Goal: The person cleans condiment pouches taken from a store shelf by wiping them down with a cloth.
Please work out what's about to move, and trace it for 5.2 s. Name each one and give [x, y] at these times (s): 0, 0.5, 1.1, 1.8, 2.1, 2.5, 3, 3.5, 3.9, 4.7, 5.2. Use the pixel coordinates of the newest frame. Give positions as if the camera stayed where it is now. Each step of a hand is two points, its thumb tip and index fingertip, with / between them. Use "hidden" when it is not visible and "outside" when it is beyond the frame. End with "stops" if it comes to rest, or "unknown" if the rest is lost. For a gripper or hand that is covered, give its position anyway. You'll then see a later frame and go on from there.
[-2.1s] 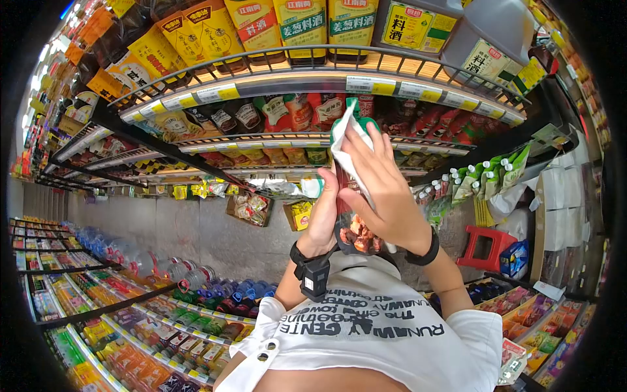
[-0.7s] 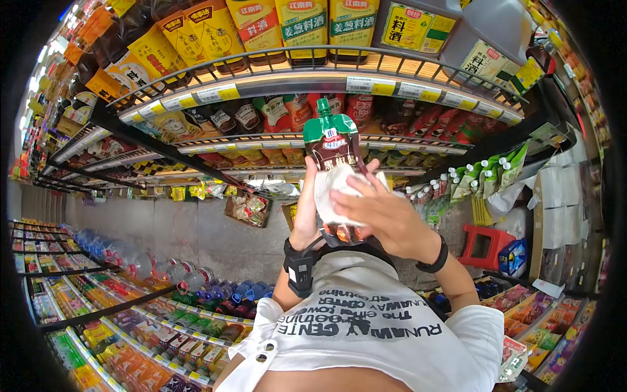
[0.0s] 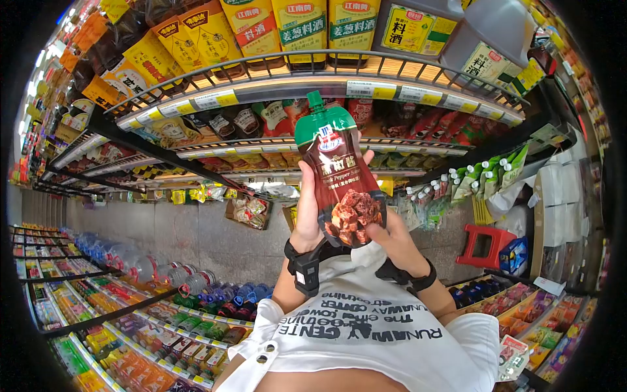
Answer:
dark red black pepper sauce pouch with green cap: [340, 176] [338, 175] [366, 198] [352, 179] [356, 183] [364, 196] [363, 178] [369, 192] [339, 185] [356, 199] [333, 175]
white wiping cloth: [368, 257] [423, 224] [366, 114] [378, 206] [425, 196] [367, 121] [371, 229] [422, 152] [365, 189] [353, 148] [369, 238]
left hand: [296, 156]/[344, 133] [302, 161]/[346, 131] [328, 181]/[375, 167] [310, 163]/[377, 152] [313, 167]/[371, 144] [327, 179]/[372, 167] [326, 170]/[377, 150] [342, 174]/[384, 161] [317, 164]/[354, 143] [331, 172]/[349, 156] [307, 158]/[339, 137]
right hand: [364, 223]/[355, 203] [355, 243]/[365, 213] [383, 162]/[369, 121] [369, 257]/[352, 241] [460, 182]/[444, 186] [382, 174]/[363, 143] [397, 267]/[375, 261] [436, 166]/[423, 140] [388, 231]/[367, 209] [366, 197]/[342, 173] [399, 254]/[383, 251]

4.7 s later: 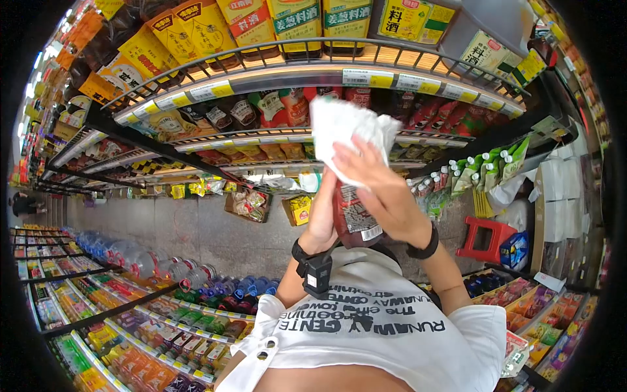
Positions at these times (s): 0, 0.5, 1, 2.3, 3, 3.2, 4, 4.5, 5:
dark red black pepper sauce pouch with green cap: [353, 188] [329, 164] [363, 178] [360, 186] [373, 202] [369, 199] [332, 156] [343, 169] [337, 172]
white wiping cloth: [349, 135] [366, 228] [371, 118] [355, 120] [406, 152] [410, 150] [361, 176] [433, 163] [409, 189]
left hand: [326, 161]/[345, 145] [302, 147]/[335, 125] [345, 163]/[366, 148] [336, 164]/[379, 165] [362, 180]/[393, 178] [355, 181]/[390, 179] [310, 148]/[352, 142] [310, 140]/[351, 129] [308, 152]/[338, 137]
right hand: [362, 186]/[338, 161] [397, 245]/[380, 242] [381, 150]/[368, 112] [389, 115]/[366, 90] [382, 103]/[382, 133] [392, 97]/[380, 121] [356, 234]/[340, 215] [461, 165]/[433, 156] [434, 191]/[418, 184]

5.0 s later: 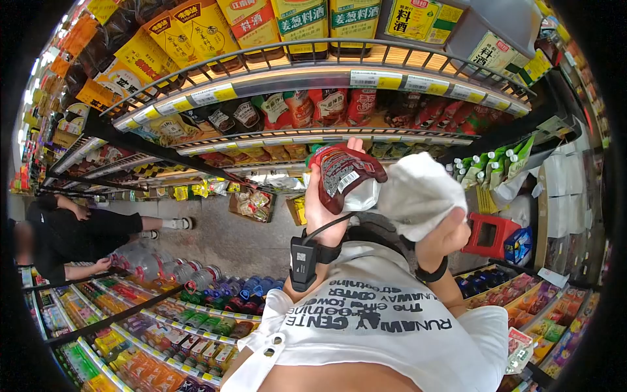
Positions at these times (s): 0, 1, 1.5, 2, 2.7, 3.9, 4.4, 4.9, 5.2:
dark red black pepper sauce pouch with green cap: [346, 176] [357, 153] [451, 180] [437, 148] [398, 110] [390, 112] [394, 103] stops
bright red ketchup pouch with green cap: [362, 106] [362, 106] [362, 106] [362, 106] [362, 106] [355, 122] [359, 148] [369, 177] [374, 192]
white wiping cloth: [419, 194] [433, 197] hidden hidden [458, 151] [407, 129] [399, 144] [429, 170] [448, 188]
left hand: [316, 157]/[346, 141] [354, 150]/[358, 134] [441, 199]/[467, 188] [398, 166]/[402, 144] [293, 183]/[293, 174] [355, 123]/[352, 119] [347, 128]/[338, 126] [374, 179]/[375, 147] [342, 167]/[389, 167]
right hand: [445, 196]/[427, 188] [461, 159]/[445, 166] [479, 174]/[483, 180] [460, 157]/[465, 161] [418, 105]/[423, 103] [411, 101]/[416, 110] [379, 157]/[385, 116] [374, 194]/[367, 189] [451, 184]/[461, 151]

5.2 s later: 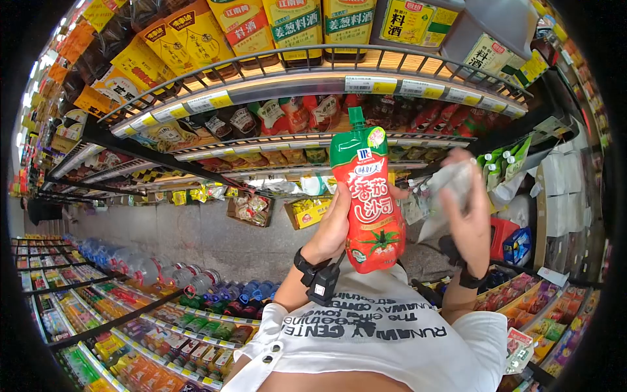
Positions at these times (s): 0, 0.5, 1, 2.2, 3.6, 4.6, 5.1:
bright red ketchup pouch with green cap: [369, 198] [377, 213] [375, 214] [369, 192] [349, 198] [355, 196] [353, 183]
white wiping cloth: [443, 192] [392, 162] [380, 171] [440, 145] [378, 182] [348, 160] [377, 216]
left hand: [337, 174]/[384, 172] [346, 186]/[378, 178] [343, 187]/[364, 169] [340, 158]/[374, 144] [309, 169]/[338, 153] [311, 167]/[340, 156] [317, 158]/[358, 150]
right hand: [446, 188]/[456, 155] [394, 199]/[392, 163] [380, 223]/[364, 188] [446, 167]/[442, 144] [377, 203]/[357, 175] [358, 196]/[344, 167] [386, 268]/[369, 258]

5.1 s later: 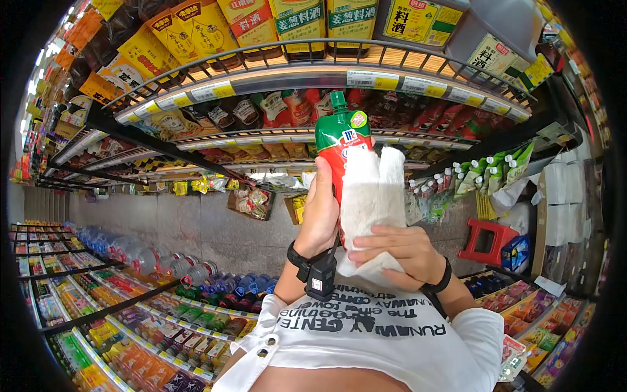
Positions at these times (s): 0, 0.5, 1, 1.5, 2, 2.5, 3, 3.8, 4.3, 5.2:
bright red ketchup pouch with green cap: [351, 176] [359, 187] [363, 185] [363, 156] [345, 167] [374, 185] [368, 164] [366, 182] [350, 177] [353, 171]
white wiping cloth: [373, 211] [440, 157] [408, 180] [410, 167] [460, 160] [363, 129] [376, 205] [469, 121] [359, 217] [459, 97]
left hand: [315, 150]/[357, 144] [324, 159]/[356, 154] [348, 170]/[341, 142] [378, 211]/[348, 135] [309, 175]/[346, 150] [328, 171]/[371, 153] [299, 172]/[359, 147] [325, 193]/[370, 161] [308, 184]/[342, 159] [316, 165]/[352, 133]
right hand: [380, 264]/[363, 253] [460, 173]/[473, 141] [365, 209]/[369, 175] [398, 188]/[387, 177] [488, 149]/[483, 148] [377, 166]/[367, 121] [362, 268]/[346, 240] [460, 167]/[472, 137] [377, 242]/[360, 211] [452, 148]/[463, 122]

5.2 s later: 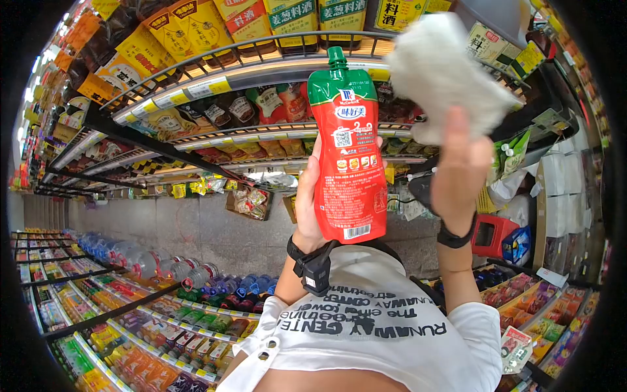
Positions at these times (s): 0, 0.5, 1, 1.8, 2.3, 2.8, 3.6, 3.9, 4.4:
bright red ketchup pouch with green cap: [349, 157] [345, 153] [357, 162] [357, 153] [398, 155] [377, 199] [358, 210] [352, 214] [359, 194]
white wiping cloth: [449, 78] [355, 182] [479, 152] [377, 234] [433, 176] [423, 173] [393, 164] [362, 184] [387, 179]
left hand: [311, 151]/[347, 121] [300, 153]/[343, 139] [312, 160]/[365, 138] [323, 161]/[341, 120] [409, 190]/[405, 155] [362, 191]/[369, 169] [348, 195]/[351, 180] [351, 195]/[353, 179] [355, 169]/[353, 164]
right hand: [446, 128]/[455, 102] [364, 228]/[348, 201] [491, 152]/[501, 132] [395, 244]/[375, 228] [413, 157]/[397, 144] [384, 201]/[376, 195] [419, 251]/[374, 169] [378, 198]/[371, 175] [376, 163]/[382, 145]

